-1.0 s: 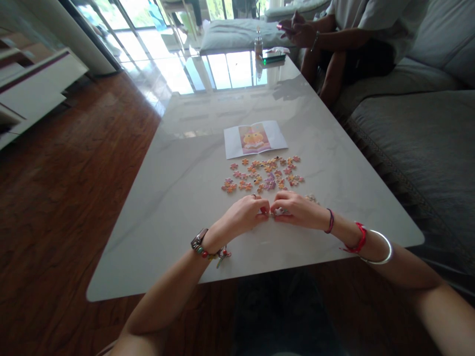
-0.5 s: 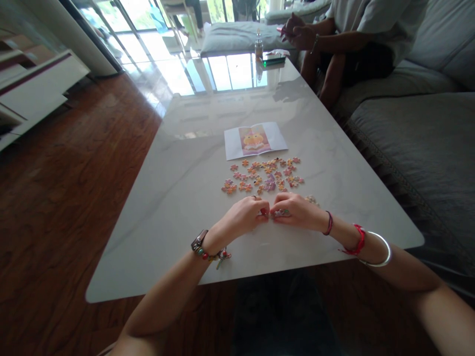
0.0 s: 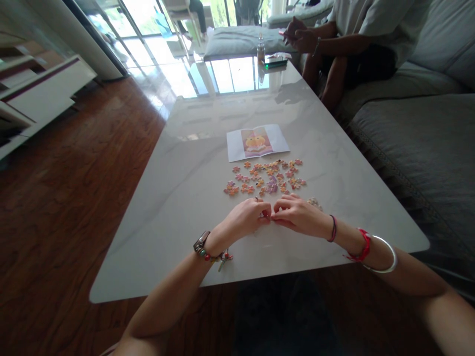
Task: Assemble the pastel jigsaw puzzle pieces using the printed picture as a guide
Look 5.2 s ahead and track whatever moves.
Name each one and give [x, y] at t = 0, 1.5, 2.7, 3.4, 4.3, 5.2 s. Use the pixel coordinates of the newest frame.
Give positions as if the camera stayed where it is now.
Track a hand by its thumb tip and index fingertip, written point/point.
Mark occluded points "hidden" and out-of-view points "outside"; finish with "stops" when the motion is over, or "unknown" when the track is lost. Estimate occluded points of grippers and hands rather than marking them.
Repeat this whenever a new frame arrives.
left hand: [269, 221]/[270, 219] [261, 219]/[265, 218] [268, 216]/[269, 221] [259, 218]/[261, 217] [258, 215]/[259, 216] [257, 209]/[261, 208]

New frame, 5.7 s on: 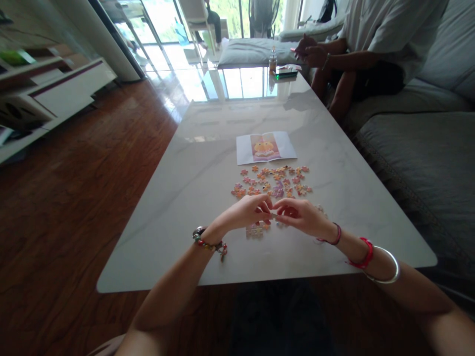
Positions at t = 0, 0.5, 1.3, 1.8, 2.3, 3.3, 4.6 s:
left hand: [271, 217]/[270, 213] [276, 207]/[272, 207] [271, 206]/[269, 208] [268, 204]/[268, 208] [267, 207]/[266, 208] [263, 203]/[265, 202] [271, 203]/[271, 204]
right hand: [277, 220]/[274, 213] [280, 220]/[276, 212] [288, 203]/[285, 198] [318, 211]/[315, 207] [324, 203]/[323, 202] [318, 198]/[314, 196] [283, 205]/[277, 197]

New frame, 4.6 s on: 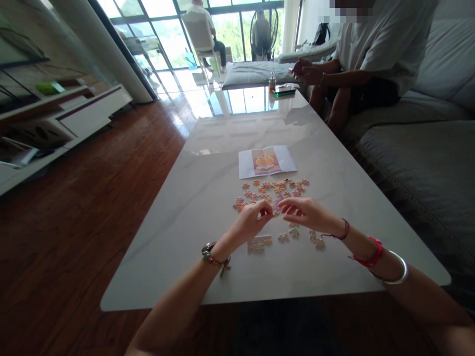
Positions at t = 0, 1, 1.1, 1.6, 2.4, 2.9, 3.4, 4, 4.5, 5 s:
left hand: [272, 216]/[272, 217] [271, 175]/[266, 177] [271, 175]/[266, 177] [271, 193]/[267, 194] [277, 223]/[272, 222] [279, 218]/[278, 216] [270, 237]/[269, 232] [265, 239]/[263, 234] stops
right hand: [284, 219]/[278, 211] [271, 172]/[271, 174] [271, 173]/[270, 174] [271, 188]/[271, 190] [278, 223]/[276, 217] [281, 216]/[280, 209] [281, 232]/[279, 233] [276, 236]/[273, 235] [273, 234]/[268, 236] [274, 236]/[270, 238]

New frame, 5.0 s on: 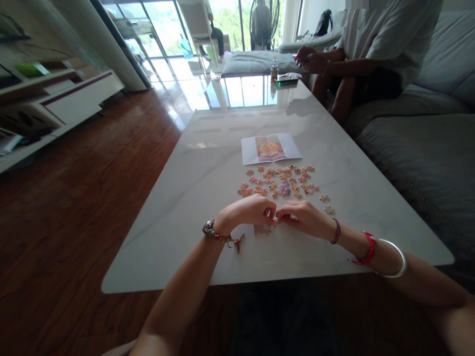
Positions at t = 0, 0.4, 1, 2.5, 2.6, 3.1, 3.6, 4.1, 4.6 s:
pale blue-grey puzzle piece: hidden hidden [289, 222] [286, 219] [287, 220] [289, 220] [289, 221] [288, 212] [285, 213]
left hand: [273, 223]/[270, 221] [274, 222]/[270, 220] [275, 223]/[275, 222] [278, 223]/[277, 223] [277, 223]/[278, 223] [280, 223]/[278, 223] [285, 224]/[280, 224] [279, 216]/[276, 217] [279, 210]/[276, 214]
right hand: [281, 220]/[277, 222] [281, 220]/[275, 222] [294, 224]/[295, 224] [290, 222]/[285, 221] [291, 220]/[288, 221] [292, 217]/[290, 219] [293, 217]/[291, 219] [293, 212]/[291, 213] [290, 206]/[289, 210]

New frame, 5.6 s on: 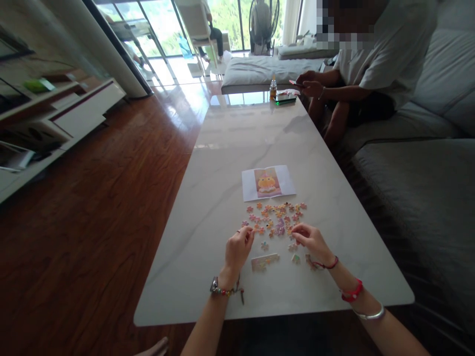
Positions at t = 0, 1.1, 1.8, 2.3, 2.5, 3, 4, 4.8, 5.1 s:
pastel edge puzzle piece: hidden hidden hidden hidden hidden [305, 214] [312, 226] [283, 257] [282, 255]
left hand: [252, 234]/[252, 234] [245, 232]/[239, 222] [244, 233]/[239, 222] [238, 236]/[237, 223] [236, 237]/[236, 222] [237, 238]/[238, 223] [248, 238]/[251, 235] [285, 282]/[282, 261] [282, 280]/[283, 261]
right hand: [293, 235]/[292, 235] [292, 216]/[292, 218] [306, 209]/[305, 211] [305, 212]/[305, 213] [306, 213]/[306, 214] [308, 216]/[308, 214] [314, 224]/[312, 221] [284, 253]/[281, 254] [284, 252]/[282, 256]

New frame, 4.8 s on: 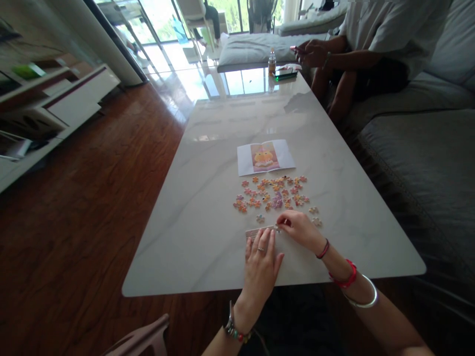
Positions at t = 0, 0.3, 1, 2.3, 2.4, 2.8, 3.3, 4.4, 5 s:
right hand: [280, 225]/[277, 226] [280, 224]/[278, 228] [278, 225]/[277, 229] [278, 224]/[274, 227] [285, 231]/[281, 235] [283, 231]/[277, 232] [285, 234]/[277, 229] [283, 235]/[281, 237] [285, 231]/[284, 235]

